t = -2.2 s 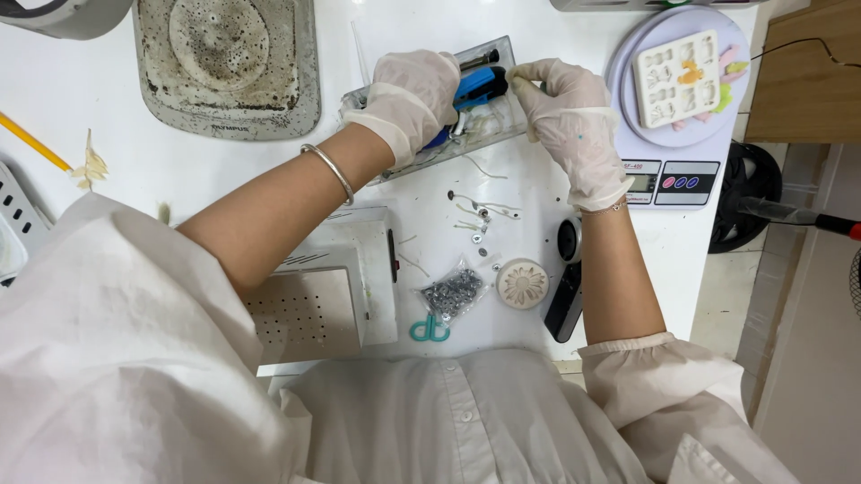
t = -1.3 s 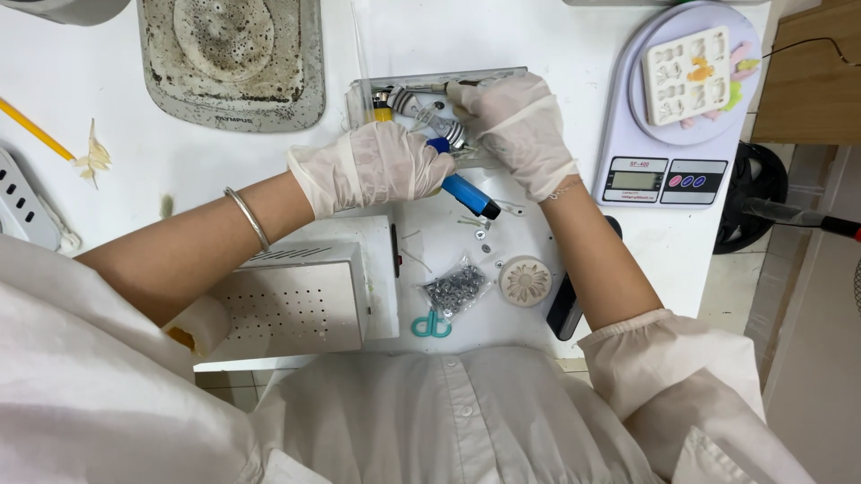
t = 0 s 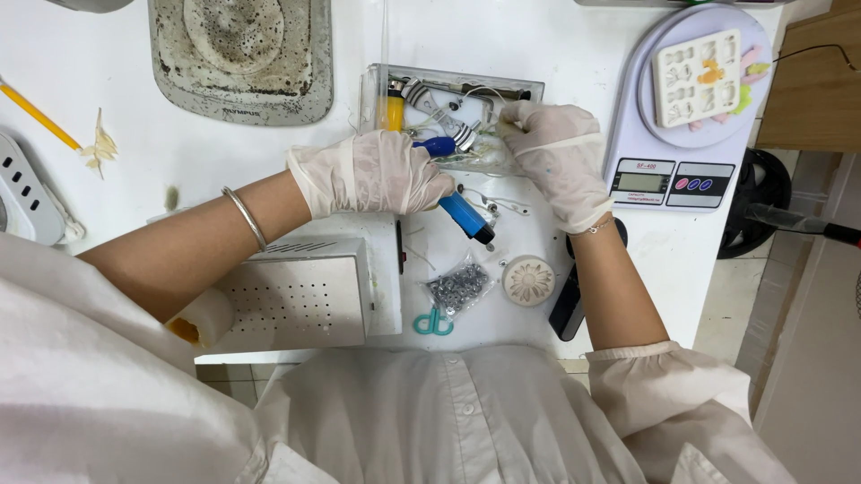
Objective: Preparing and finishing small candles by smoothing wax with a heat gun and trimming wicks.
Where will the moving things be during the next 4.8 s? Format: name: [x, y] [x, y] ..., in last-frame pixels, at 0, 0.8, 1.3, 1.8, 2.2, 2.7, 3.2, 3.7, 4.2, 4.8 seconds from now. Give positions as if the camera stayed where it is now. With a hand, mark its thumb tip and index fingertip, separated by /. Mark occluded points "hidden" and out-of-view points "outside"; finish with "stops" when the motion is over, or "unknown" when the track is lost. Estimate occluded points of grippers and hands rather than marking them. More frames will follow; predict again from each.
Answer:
blue utility knife: [451, 203] [455, 192] [469, 151] [463, 131] stops
white candle wick: hidden hidden hidden hidden hidden hidden hidden hidden [484, 113] [531, 127]
left hand: [436, 183]/[416, 180] [432, 168]/[416, 168] [460, 148]/[447, 130] [500, 124]/[495, 124] [491, 144]/[495, 135] [454, 166]/[444, 147] [470, 88]/[458, 84] [470, 85]/[462, 82] [459, 132]/[438, 137] [420, 116]/[414, 110]
right hand: [497, 121]/[504, 117] [488, 111]/[500, 111] [539, 106]/[533, 108] [537, 100]/[535, 98] [516, 115]/[519, 102] [473, 160]/[472, 157] [512, 97]/[522, 80] [537, 84]/[543, 70] [523, 113]/[521, 88] [534, 144]/[534, 125]

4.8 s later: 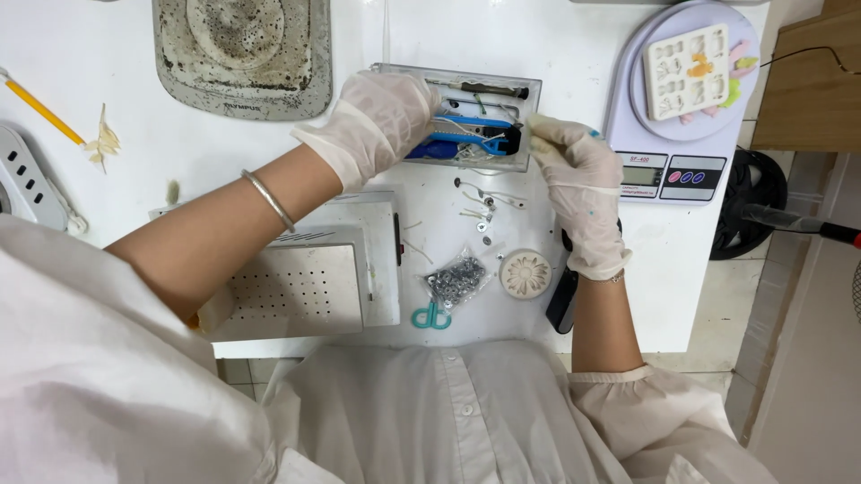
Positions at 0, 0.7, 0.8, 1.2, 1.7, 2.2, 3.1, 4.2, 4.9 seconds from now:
white candle wick: [527, 129] [477, 213] [476, 216] [472, 218] [509, 195] [512, 200] [482, 166] [507, 278] [388, 365]
left hand: [421, 119]/[415, 113] [368, 222]/[327, 212] [339, 272]/[279, 254] [425, 369]/[400, 343] [466, 249]/[449, 231] [485, 191]/[475, 187] [452, 200]/[445, 178] [505, 251]/[512, 233] [341, 324]/[368, 300]
right hand: [530, 145]/[530, 127] [484, 217]/[487, 207] [484, 221]/[490, 207] [485, 232]/[485, 206] [504, 208]/[513, 207] [508, 213]/[515, 209] [483, 170]/[489, 162] [526, 288]/[513, 303] [474, 406]/[441, 399]

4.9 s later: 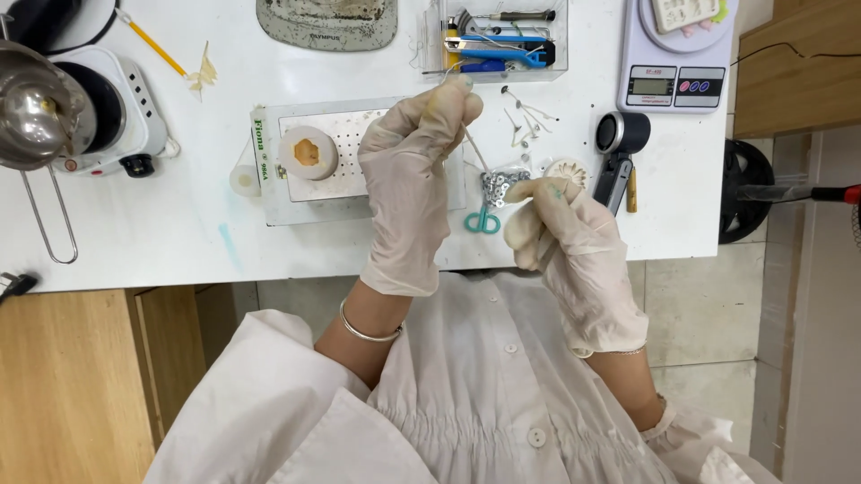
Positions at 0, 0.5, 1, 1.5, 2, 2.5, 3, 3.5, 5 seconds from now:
small teal scissors: [483, 216] [483, 216] [483, 216] [483, 216] [483, 216] [483, 216] [474, 216] [547, 247] [561, 226]
white candle wick: [476, 151] [489, 171] [509, 169] [511, 180] [507, 229] [458, 233] [447, 222] [488, 225] [538, 225]
left hand: [447, 96]/[461, 92] [479, 130]/[489, 126] [488, 153]/[497, 113] [499, 145]/[509, 144] [519, 202]/[525, 202] [461, 223]/[464, 215] [434, 208]/[439, 198] [482, 220]/[483, 185] [539, 213]/[549, 171]
right hand: [545, 189]/[517, 198] [501, 209]/[492, 202] [553, 206]/[523, 206] [551, 218]/[523, 216] [530, 182]/[523, 174] [553, 184]/[550, 188] [468, 225]/[484, 228] [558, 259]/[545, 258] [544, 264]/[586, 254]

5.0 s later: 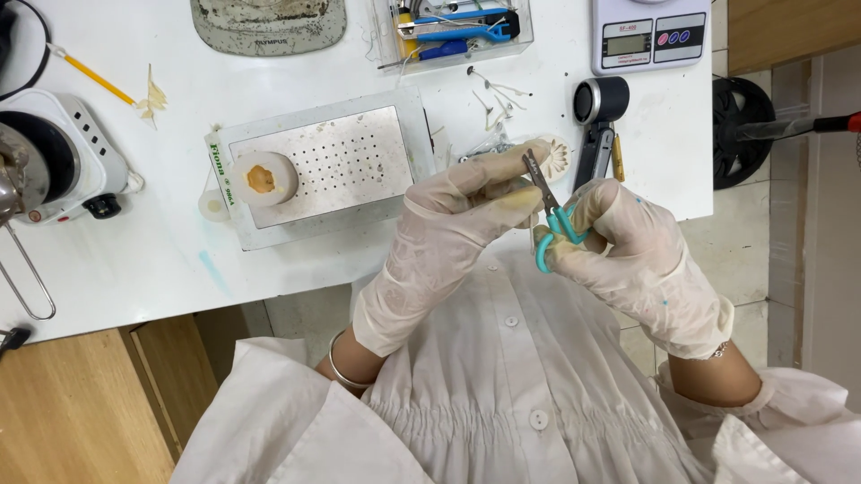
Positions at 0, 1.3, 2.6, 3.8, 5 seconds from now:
small teal scissors: [554, 215] [529, 103] [539, 93] stops
white candle wick: [530, 215] [454, 217] [589, 179] [611, 131] [169, 299]
small metal wick tab: hidden hidden hidden [532, 136] [189, 271]
left hand: [530, 204]/[537, 155] [455, 202]/[456, 178] [556, 189]/[553, 169] [534, 134]/[525, 124] [207, 295]/[151, 268]
right hand: [543, 251]/[587, 237] [526, 115]/[544, 120] [615, 179]/[607, 169] [608, 125]/[595, 122] [164, 313]/[189, 267]

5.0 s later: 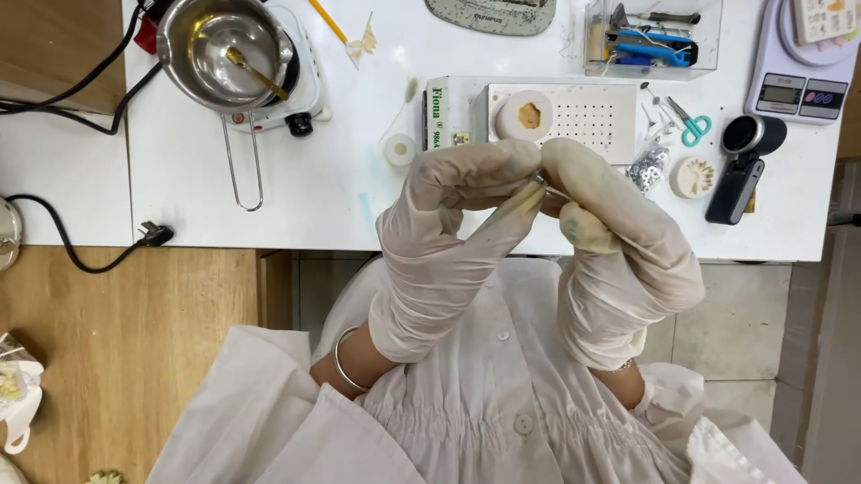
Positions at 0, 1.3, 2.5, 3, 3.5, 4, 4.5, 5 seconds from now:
white candle wick: [560, 194] [629, 221] [672, 228] [662, 217] [635, 210] [629, 222] [578, 217] [576, 232]
small metal wick tab: [538, 179] [591, 201] [603, 200] [584, 182] hidden hidden hidden hidden
left hand: [532, 208]/[501, 167] [581, 220]/[563, 192] [598, 225]/[586, 201] [582, 231]/[574, 184] [549, 226]/[555, 205] [565, 251]/[562, 237] [560, 282]/[562, 282] [555, 236]/[561, 228]
right hand: [579, 202]/[586, 167] [598, 201]/[667, 157] [602, 210]/[642, 202] [620, 220]/[617, 198] [587, 220]/[591, 200] [573, 243]/[593, 226] [590, 300]/[581, 260] [576, 231]/[598, 221]

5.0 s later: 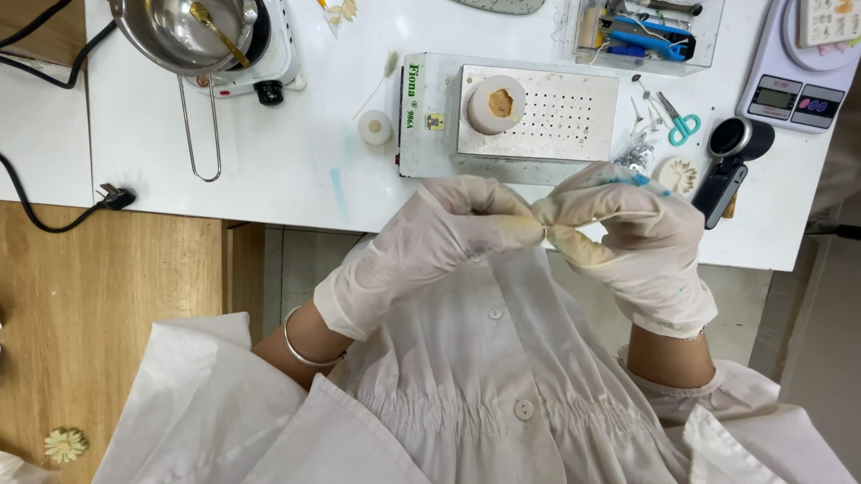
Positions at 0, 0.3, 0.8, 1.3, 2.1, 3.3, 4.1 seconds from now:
small teal scissors: [678, 121] [678, 121] [678, 121] [678, 121] [678, 121] [649, 129] [714, 251]
white candle wick: [546, 229] [543, 209] [529, 202] [545, 205] hidden [690, 245] [765, 222]
left hand: [525, 231]/[533, 224] [520, 218]/[517, 184] [511, 211]/[484, 156] [523, 223]/[496, 151] [523, 239]/[535, 219] [702, 217]/[696, 199] [747, 230]/[757, 213]
right hand: [546, 228]/[569, 219] [547, 202]/[573, 208] [528, 213]/[552, 201] [553, 211]/[569, 194] [521, 229]/[557, 213] [654, 133]/[654, 136] [702, 268]/[729, 259]

